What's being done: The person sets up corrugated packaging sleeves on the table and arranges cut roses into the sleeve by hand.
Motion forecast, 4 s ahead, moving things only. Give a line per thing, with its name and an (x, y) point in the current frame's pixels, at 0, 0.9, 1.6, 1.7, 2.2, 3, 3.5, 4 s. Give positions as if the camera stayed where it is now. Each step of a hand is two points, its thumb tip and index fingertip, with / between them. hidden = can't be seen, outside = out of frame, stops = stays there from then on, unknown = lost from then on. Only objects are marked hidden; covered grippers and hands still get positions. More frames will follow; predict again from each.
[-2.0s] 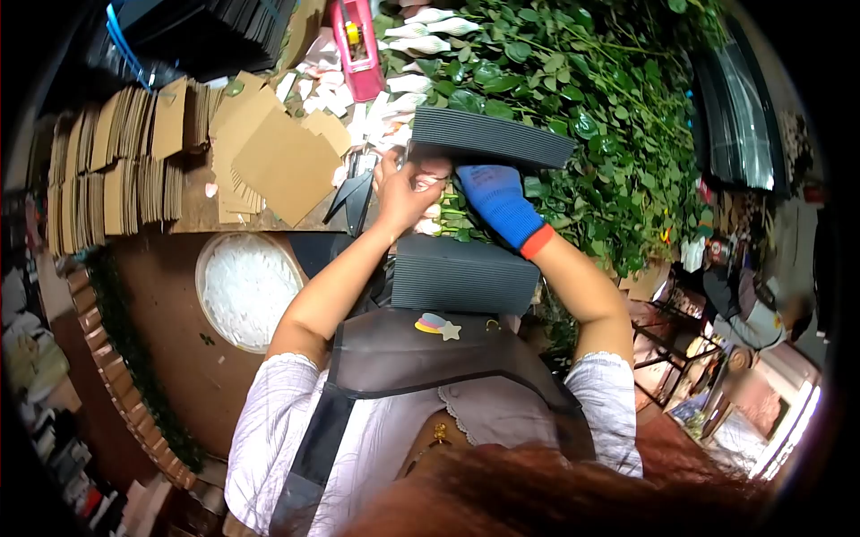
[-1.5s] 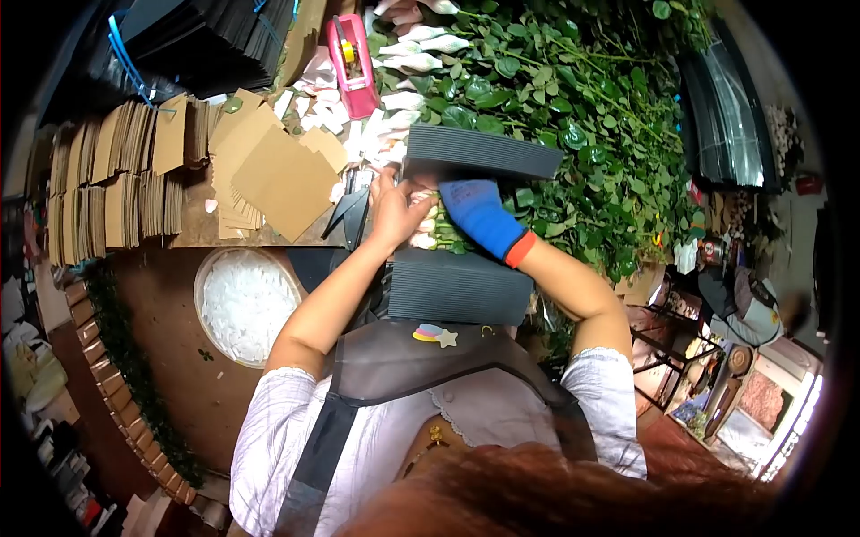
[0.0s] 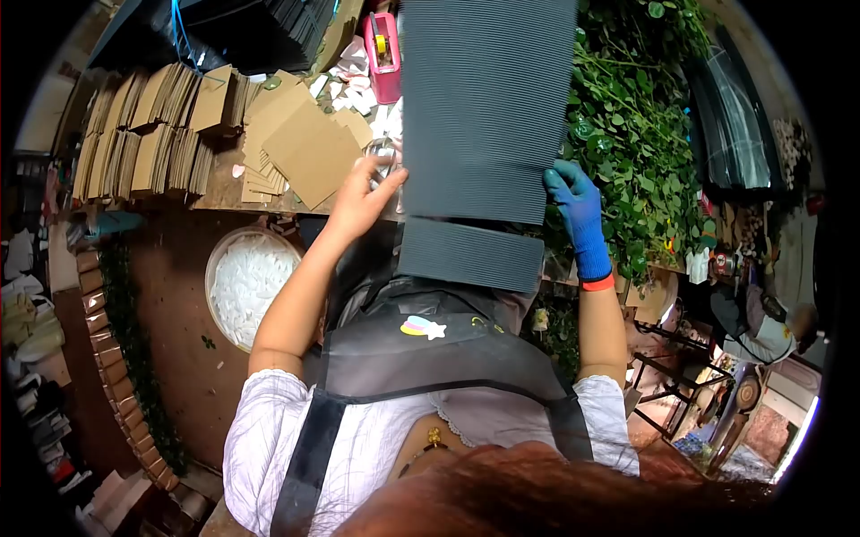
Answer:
black corrugated packaging sleeve: (477, 168) (484, 173) (485, 216) (487, 221) (483, 140) (484, 160) (484, 170) (485, 170)
brown cardboard square: (312, 152) (312, 152) (312, 152) (312, 152) (312, 152) (299, 145) (451, 211) (444, 209)
left hand: (403, 172)/(389, 160) (427, 195)/(410, 192) (460, 214)/(473, 183) (458, 218)/(471, 188) (460, 238)/(468, 195) (463, 221)/(480, 189) (455, 230)/(466, 203) (437, 222)/(438, 212)
right hand: (546, 172)/(544, 161) (476, 223)/(465, 196) (503, 242)/(505, 218) (496, 244)/(500, 221) (453, 165)/(456, 129) (320, 161)/(312, 157) (466, 217)/(473, 219) (460, 218)/(473, 223)

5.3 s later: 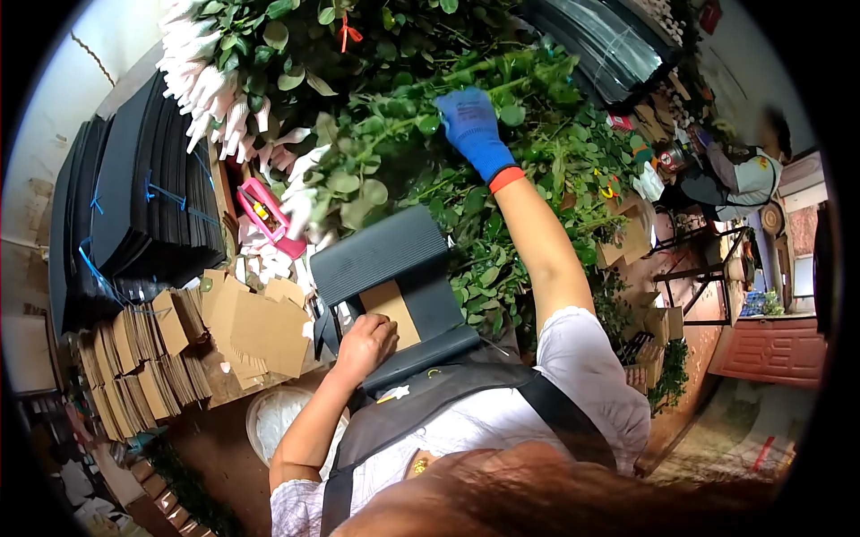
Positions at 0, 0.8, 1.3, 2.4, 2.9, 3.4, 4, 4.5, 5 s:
long-stemmed rose: (423, 124) (459, 157) (498, 298) (489, 301) (481, 292) (476, 286) (471, 292) hidden hidden
long-stemmed rose: hidden hidden hidden hidden hidden hidden (388, 119) (499, 292) (486, 301)
left hand: (393, 338)/(393, 327) (393, 340)/(393, 328) (396, 351)/(390, 332) (395, 355)/(393, 339) (396, 352)/(390, 337) (392, 341)/(388, 326) (393, 347)/(392, 324) (390, 342)/(392, 327) (395, 351)/(398, 333)
right hand: (446, 119)/(439, 107) (504, 162)/(478, 142) (540, 292)/(538, 287) (531, 288)/(525, 280) (520, 260)/(509, 244) (510, 227)/(499, 212) (427, 137)/(412, 119) (517, 292)/(506, 291) (438, 168)/(435, 158)

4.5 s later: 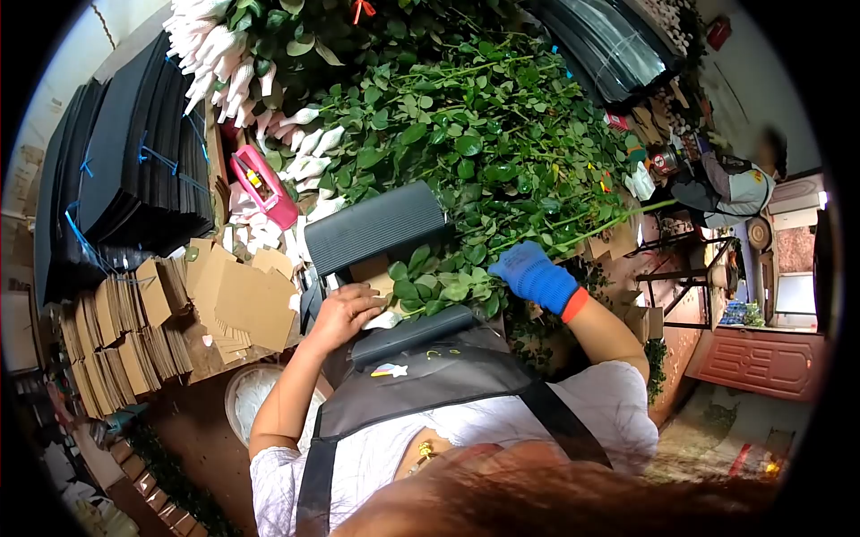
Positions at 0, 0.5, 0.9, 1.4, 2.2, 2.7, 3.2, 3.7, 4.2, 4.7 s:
long-stemmed rose: hidden (430, 134) (422, 104) (434, 144) (476, 249) (469, 257) hidden hidden hidden hidden
long-stemmed rose: hidden hidden hidden hidden hidden hidden (440, 124) (382, 41) (386, 88) (432, 169)
left hand: (380, 316)/(383, 302) (385, 326)/(388, 307) (384, 325)/(386, 299) (384, 310)/(384, 301) (383, 312)/(367, 273) (382, 306)/(377, 281) (377, 295)/(372, 287) stops
right hand: (508, 274)/(497, 272) (437, 147)/(435, 136) (440, 114)/(431, 91) (461, 138)/(444, 124) (497, 252)/(488, 245) (440, 178)/(432, 167) (449, 139)/(435, 128) (409, 48)/(399, 40) (402, 91)/(400, 87) (448, 186)/(444, 173)

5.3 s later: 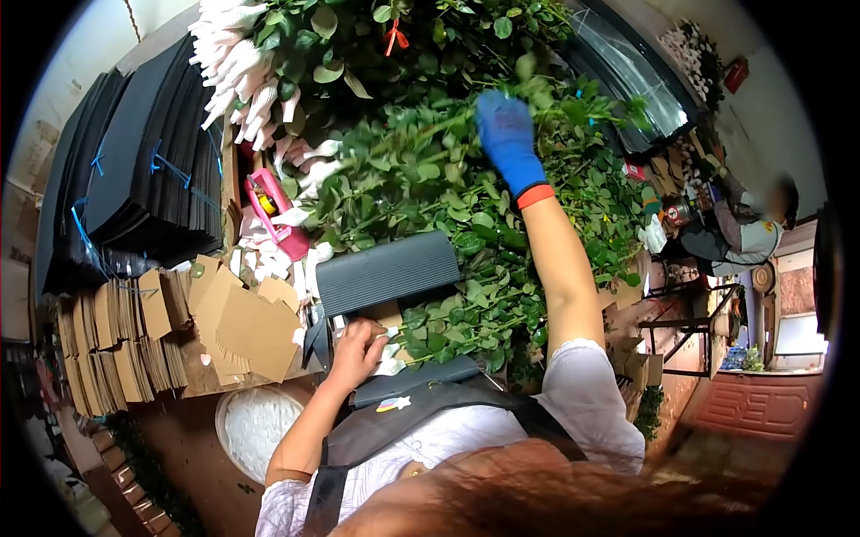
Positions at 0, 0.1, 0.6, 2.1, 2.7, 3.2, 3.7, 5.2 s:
long-stemmed rose: (457, 124) (466, 129) (492, 146) (473, 308) hidden hidden hidden hidden
long-stemmed rose: hidden hidden hidden (461, 157) (480, 202) (461, 306) (464, 287) (473, 301)
white mesh bud sleeve: hidden hidden hidden hidden (330, 239) (377, 333) (365, 318) (341, 373)
left hand: (384, 341)/(380, 334) (384, 341)/(380, 334) (384, 340)/(383, 330) (382, 334)/(372, 317) (380, 333)/(371, 317) (381, 333)/(372, 320) (366, 321)/(361, 319) (337, 344)/(338, 351)
right hand: (484, 116)/(485, 108) (489, 99)/(489, 94) (536, 136)/(533, 124) (470, 172)/(467, 163) (553, 216)/(543, 200) (466, 322)/(452, 289) (401, 312)/(412, 302) (406, 329)/(411, 307)

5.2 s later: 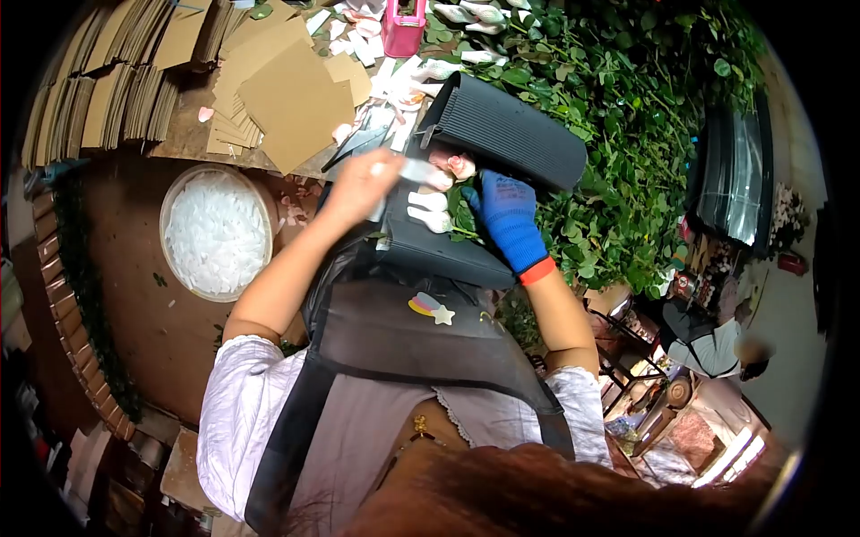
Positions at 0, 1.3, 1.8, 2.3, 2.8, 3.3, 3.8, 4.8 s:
white mesh bud sleeve: (380, 199) (369, 242) hidden hidden hidden hidden hidden hidden
left hand: (399, 165)/(391, 173) (380, 196)/(380, 199) (388, 205)/(368, 155) (424, 226)/(427, 160) (430, 210)/(430, 165) (438, 195)/(431, 172) (444, 185)/(435, 154) (440, 184)/(433, 161)
right hand: (466, 195)/(484, 179) (441, 226)/(455, 219) (447, 222)/(452, 223) (443, 211)/(458, 206) (452, 215)/(459, 196) (463, 204)/(475, 184) (461, 193)/(467, 172) (463, 180)/(467, 172)

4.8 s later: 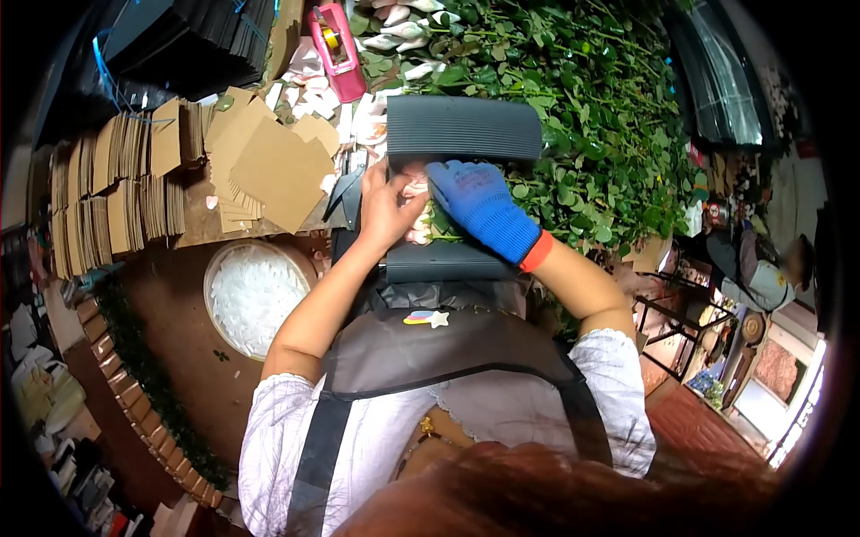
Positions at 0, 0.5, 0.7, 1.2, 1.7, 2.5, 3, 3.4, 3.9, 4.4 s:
black corrugated packaging sleeve: (462, 158) (462, 158) (461, 155) (460, 204) (465, 205) (463, 181) (460, 196) stops
brown cardboard square: (282, 173) (282, 173) (282, 173) (282, 173) (282, 173) (274, 172) (397, 205) (432, 201) (438, 208) (435, 210)
left hand: (424, 199)/(411, 181) (422, 198)/(413, 179) (422, 198)/(415, 176) (393, 210)/(390, 186) (444, 239)/(462, 187) (448, 226)/(463, 181) (446, 234)/(455, 185) (396, 215)/(401, 180) (441, 233)/(451, 179) (438, 231)/(451, 181)
right hand: (438, 189)/(441, 180) (501, 166)/(493, 144) (543, 140)/(537, 122) (471, 236)/(463, 187) (468, 285)/(449, 248) (296, 185)/(285, 183) (419, 209)/(416, 194) (450, 206)/(459, 210) (458, 223)/(468, 210) (483, 181)/(471, 159)

